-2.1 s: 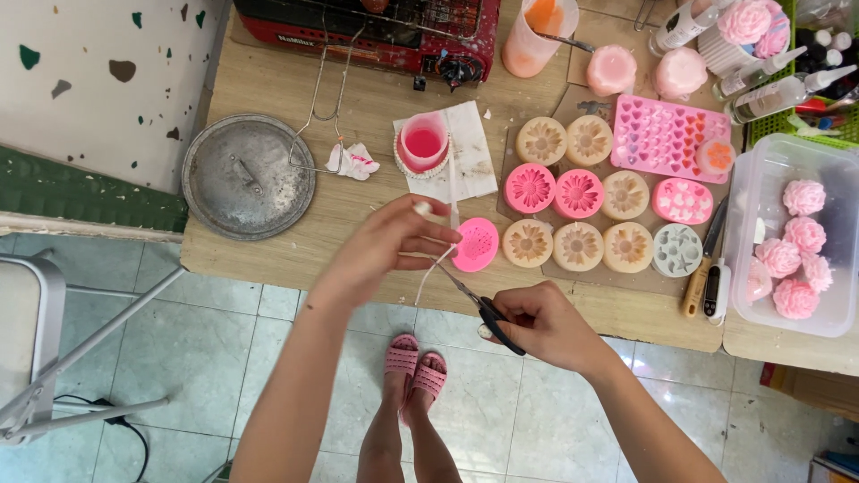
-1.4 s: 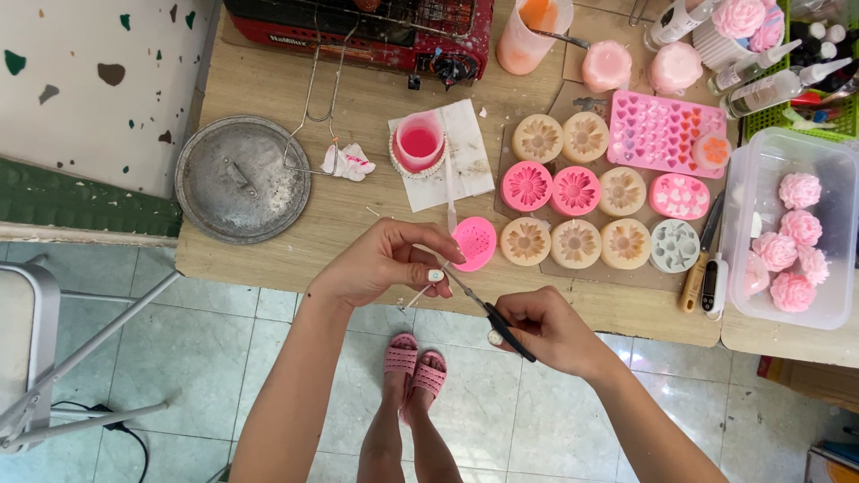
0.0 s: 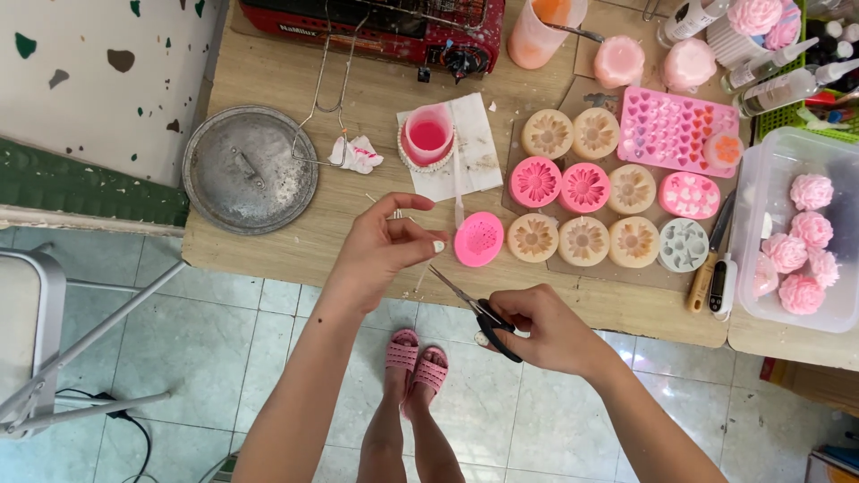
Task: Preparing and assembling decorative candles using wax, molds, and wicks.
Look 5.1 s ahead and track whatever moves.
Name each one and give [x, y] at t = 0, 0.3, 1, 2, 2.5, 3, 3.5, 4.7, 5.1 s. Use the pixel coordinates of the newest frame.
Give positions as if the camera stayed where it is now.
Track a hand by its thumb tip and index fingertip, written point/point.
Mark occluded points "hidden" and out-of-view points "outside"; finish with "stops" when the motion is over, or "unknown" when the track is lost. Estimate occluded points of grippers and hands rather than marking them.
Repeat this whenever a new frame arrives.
black-handled scissors: [479, 311] [479, 310] [488, 307] [486, 301] [409, 291] [338, 207] stops
long white wick string: [424, 274] [424, 277] [430, 280] [417, 275] [359, 274] hidden hidden hidden hidden
beige flower mold: [546, 134] [546, 134] [546, 134] [546, 134] [546, 134] [546, 134] [546, 134] [606, 127] [615, 124]
left hand: [434, 248]/[430, 206] [437, 246]/[435, 214] [426, 284]/[448, 256] [412, 280]/[434, 249] [358, 269]/[347, 237] [300, 216]/[289, 195] [396, 250]/[395, 229] [588, 132]/[576, 125] [598, 143]/[585, 133]
right hand: [488, 336]/[509, 334] [492, 327]/[522, 331] [495, 322]/[521, 331] [489, 318]/[501, 329] [411, 314]/[423, 310] [343, 247]/[342, 241] [402, 226]/[406, 213] [618, 149]/[656, 129] [617, 151]/[657, 137]

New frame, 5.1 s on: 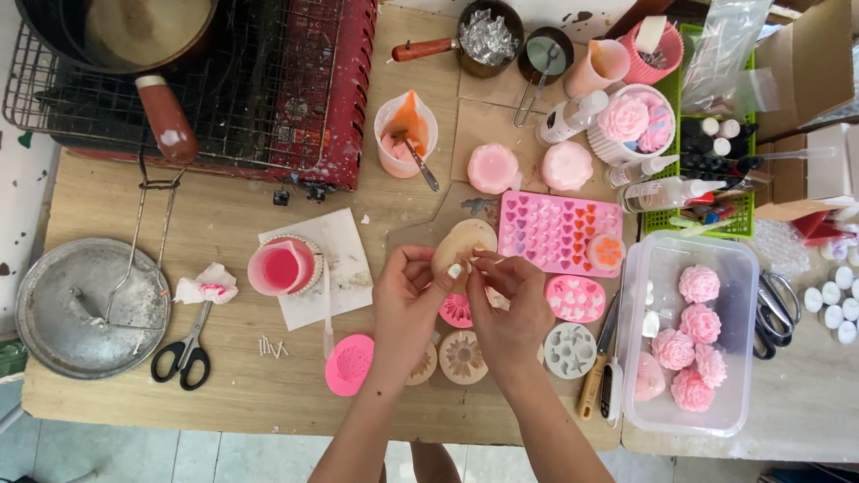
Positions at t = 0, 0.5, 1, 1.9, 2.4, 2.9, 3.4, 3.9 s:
beige flower mold: [463, 250] [446, 251] [438, 271] [426, 240] [413, 240] stops
left hand: [450, 269]/[440, 255] [443, 261]/[430, 251] [426, 260]/[426, 256] [420, 239]/[415, 229] [382, 281]/[369, 267] [265, 351]/[259, 348] [336, 362]/[330, 361] [454, 245]/[450, 227]
right hand: [474, 272]/[505, 263] [457, 263]/[475, 243] [460, 296]/[443, 266] [435, 244]/[439, 234] [420, 243]/[426, 229] [434, 289]/[440, 275] [369, 355]/[361, 334] [511, 290]/[510, 285]

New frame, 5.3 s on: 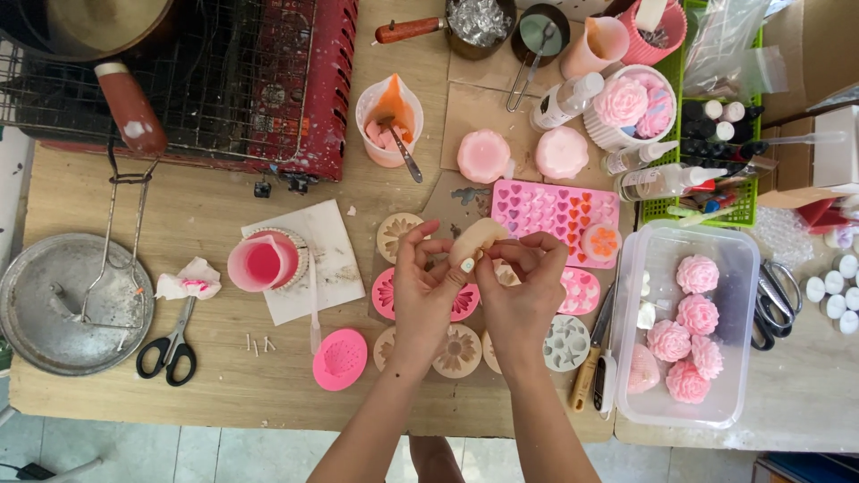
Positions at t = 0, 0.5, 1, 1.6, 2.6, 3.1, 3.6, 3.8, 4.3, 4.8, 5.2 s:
beige flower mold: [476, 243] [481, 249] [477, 243] [471, 228] [464, 230] stops
left hand: [468, 262]/[435, 221] [479, 265]/[439, 223] [470, 250]/[441, 215] [464, 225]/[465, 217] [396, 300]/[384, 282] [391, 303]/[357, 272] [389, 310]/[349, 279] [401, 309]/[356, 277] [386, 297]/[367, 270] [248, 345]/[238, 343] [259, 385]/[254, 377]
right hand: [483, 255]/[522, 242] [486, 261]/[527, 248] [480, 249]/[521, 234] [544, 295]/[544, 282] [515, 296]/[511, 287] [423, 307]/[428, 287] [411, 308]/[434, 289] [412, 306]/[434, 289] [400, 284]/[416, 270] [394, 332]/[401, 318] [346, 394]/[342, 366]

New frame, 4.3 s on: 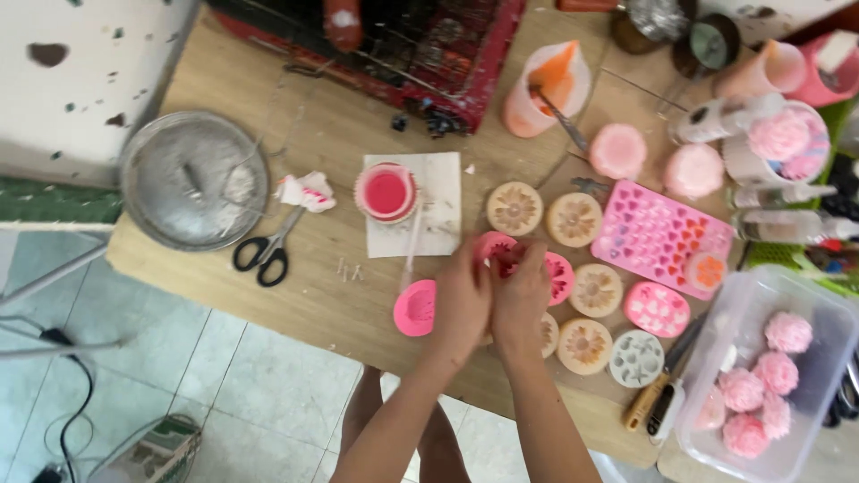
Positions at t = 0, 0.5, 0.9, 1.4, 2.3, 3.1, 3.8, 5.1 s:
pink flower mold: [553, 278] [553, 278] [553, 278] [542, 289] [551, 298] [561, 284] [548, 279] [548, 279]
beige flower mold: [595, 288] [595, 288] [595, 288] [595, 288] [595, 288] [595, 288] [595, 288] [604, 305]
left hand: [481, 265]/[470, 234] [338, 269]/[330, 265] [343, 309]/[340, 300] [536, 289]/[534, 261] [539, 296]/[513, 251] [554, 282]/[555, 262] [328, 296]/[315, 285] [602, 321]/[611, 299]
right hand: [494, 258]/[517, 249] [488, 299]/[500, 288] [422, 343]/[424, 316] [577, 342]/[572, 331] [568, 317]/[605, 321] [593, 312]/[603, 308] [623, 305]/[634, 300] [633, 362]/[634, 356]

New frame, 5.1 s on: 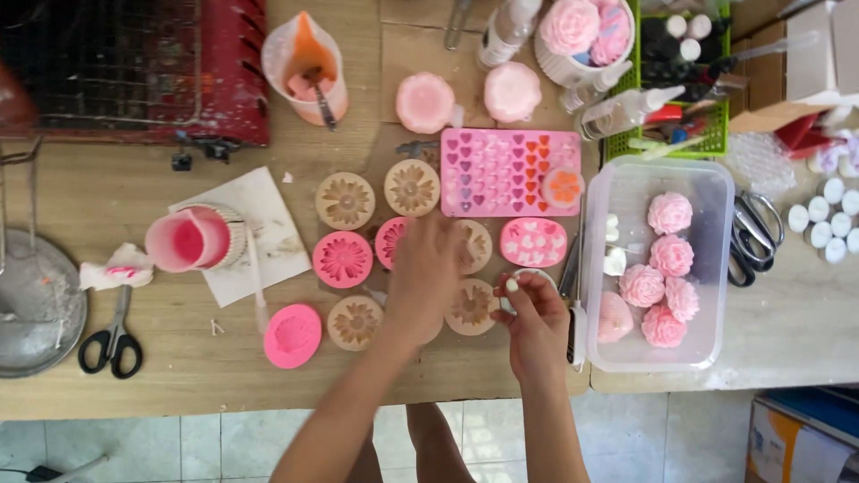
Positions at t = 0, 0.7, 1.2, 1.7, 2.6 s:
beige flower mold: [467, 247] [483, 254] [491, 255] [490, 267] [495, 282]
left hand: [464, 264]/[464, 240] [473, 250]/[455, 213] [483, 266]/[451, 233] [491, 280]/[457, 244] [491, 296]/[457, 245]
right hand: [515, 289]/[515, 282] [500, 272]/[522, 255] [494, 268]/[528, 263] [493, 276]/[529, 268] [503, 286]/[535, 277]

